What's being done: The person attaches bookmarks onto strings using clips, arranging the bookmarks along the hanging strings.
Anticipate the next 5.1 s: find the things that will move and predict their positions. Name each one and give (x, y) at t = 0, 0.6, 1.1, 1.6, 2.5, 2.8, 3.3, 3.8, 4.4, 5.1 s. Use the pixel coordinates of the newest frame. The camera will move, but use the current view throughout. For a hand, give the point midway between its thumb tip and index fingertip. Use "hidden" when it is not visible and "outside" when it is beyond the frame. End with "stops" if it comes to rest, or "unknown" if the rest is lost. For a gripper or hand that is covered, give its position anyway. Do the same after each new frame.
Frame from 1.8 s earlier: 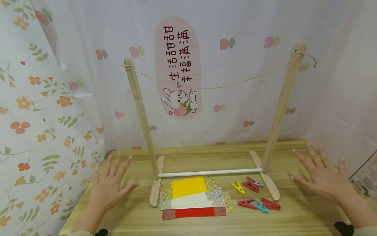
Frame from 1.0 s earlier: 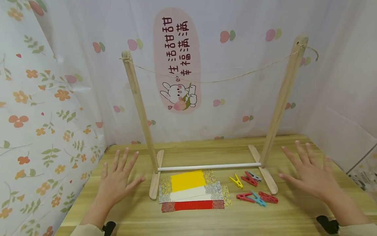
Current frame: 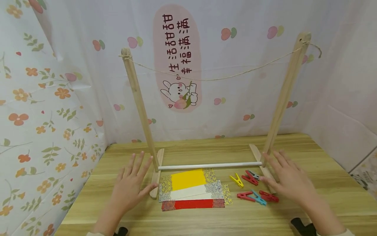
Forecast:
yellow bookmark with patterned ends: (188, 180) (188, 180) (188, 180) (188, 180) (189, 180) (190, 181) (189, 185) (186, 184) (177, 179) (171, 165)
yellow clothespin: (237, 180) (237, 180) (237, 180) (237, 180) (237, 178) (236, 178) (234, 177) (233, 174) (226, 163) (213, 149)
left hand: (156, 171) (165, 174) (174, 177) (180, 180) (181, 185) (181, 184) (178, 183) (175, 181) (165, 179) (156, 171)
right hand: (262, 166) (246, 170) (236, 174) (234, 178) (237, 181) (239, 181) (236, 180) (233, 174) (227, 164) (213, 149)

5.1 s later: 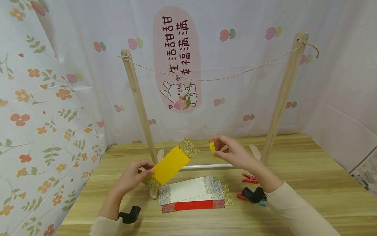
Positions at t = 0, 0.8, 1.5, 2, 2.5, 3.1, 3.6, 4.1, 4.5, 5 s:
yellow bookmark with patterned ends: (170, 165) (157, 146) (155, 127) (150, 118) (146, 110) (147, 105) (146, 105) (147, 104) (148, 103) (148, 106)
yellow clothespin: (213, 149) (184, 130) (171, 109) (162, 94) (156, 74) (146, 53) (146, 56) (147, 60) (147, 63) (142, 69)
left hand: (156, 171) (144, 155) (143, 141) (140, 135) (137, 129) (140, 124) (139, 124) (140, 123) (141, 123) (145, 125)
right hand: (212, 149) (183, 129) (170, 106) (161, 91) (155, 68) (145, 45) (145, 48) (146, 52) (145, 55) (139, 60)

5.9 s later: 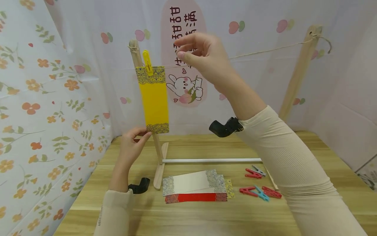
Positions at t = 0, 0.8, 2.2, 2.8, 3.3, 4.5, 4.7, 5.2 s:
gray clothespin: (259, 171) (259, 171) (259, 171) (258, 170) (256, 170) (254, 167) (252, 166) (247, 163)
left hand: (153, 133) (179, 153) (195, 178) (194, 183) (195, 183) (195, 176) (193, 174) (193, 171)
right hand: (178, 49) (227, 103) (254, 159) (252, 171) (254, 173) (250, 166) (250, 167) (246, 163)

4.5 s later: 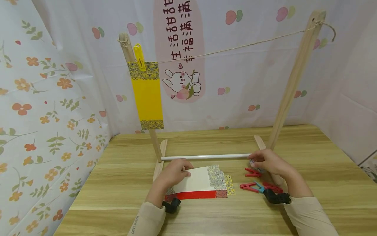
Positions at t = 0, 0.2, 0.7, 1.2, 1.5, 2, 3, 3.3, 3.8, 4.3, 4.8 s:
white bookmark with patterned ends: (193, 179) (191, 177) (192, 174) (190, 162) (186, 156) (177, 147) (171, 126) (168, 121) (167, 112) (167, 107) (166, 102)
gray clothespin: (254, 165) (252, 164) (247, 161) (241, 159) (235, 157) (221, 144) (200, 104) (190, 95) (180, 76) (172, 61) (164, 51)
left hand: (194, 173) (193, 171) (192, 169) (187, 162) (181, 156) (172, 147) (165, 130) (162, 126) (160, 117) (160, 111) (161, 107)
right hand: (251, 163) (250, 163) (246, 159) (240, 157) (234, 154) (222, 140) (202, 99) (191, 90) (181, 70) (172, 51) (164, 39)

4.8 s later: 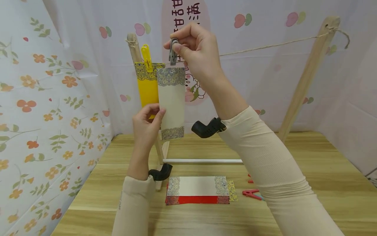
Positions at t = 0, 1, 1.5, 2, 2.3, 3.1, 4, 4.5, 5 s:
gray clothespin: (173, 52) (173, 59) (171, 59) (171, 67) stops
left hand: (166, 109) (168, 105) (169, 105) (166, 111) (165, 117) (177, 135) (199, 158) (201, 167) (202, 174)
right hand: (173, 40) (171, 48) (168, 49) (174, 50) (178, 53) (200, 91) (235, 133) (251, 151) (253, 169)

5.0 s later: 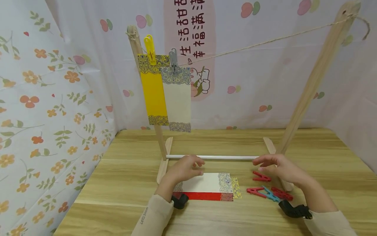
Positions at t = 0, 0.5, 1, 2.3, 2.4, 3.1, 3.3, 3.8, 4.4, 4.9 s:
white bookmark with patterned ends: (201, 182) (201, 182) (202, 182) (203, 182) (203, 182) (201, 183) (201, 182) (202, 182) (200, 179) (201, 174)
light blue clothespin: (271, 195) (271, 195) (271, 195) (266, 186) (267, 184) (263, 177) (262, 175) (260, 175) (257, 172) (254, 170)
left hand: (206, 171) (206, 174) (204, 179) (204, 181) (203, 180) (204, 178) (204, 177) (203, 176) (201, 175) (200, 170)
right hand: (259, 166) (261, 181) (265, 193) (270, 188) (268, 187) (262, 178) (261, 177) (258, 175) (256, 172) (251, 167)

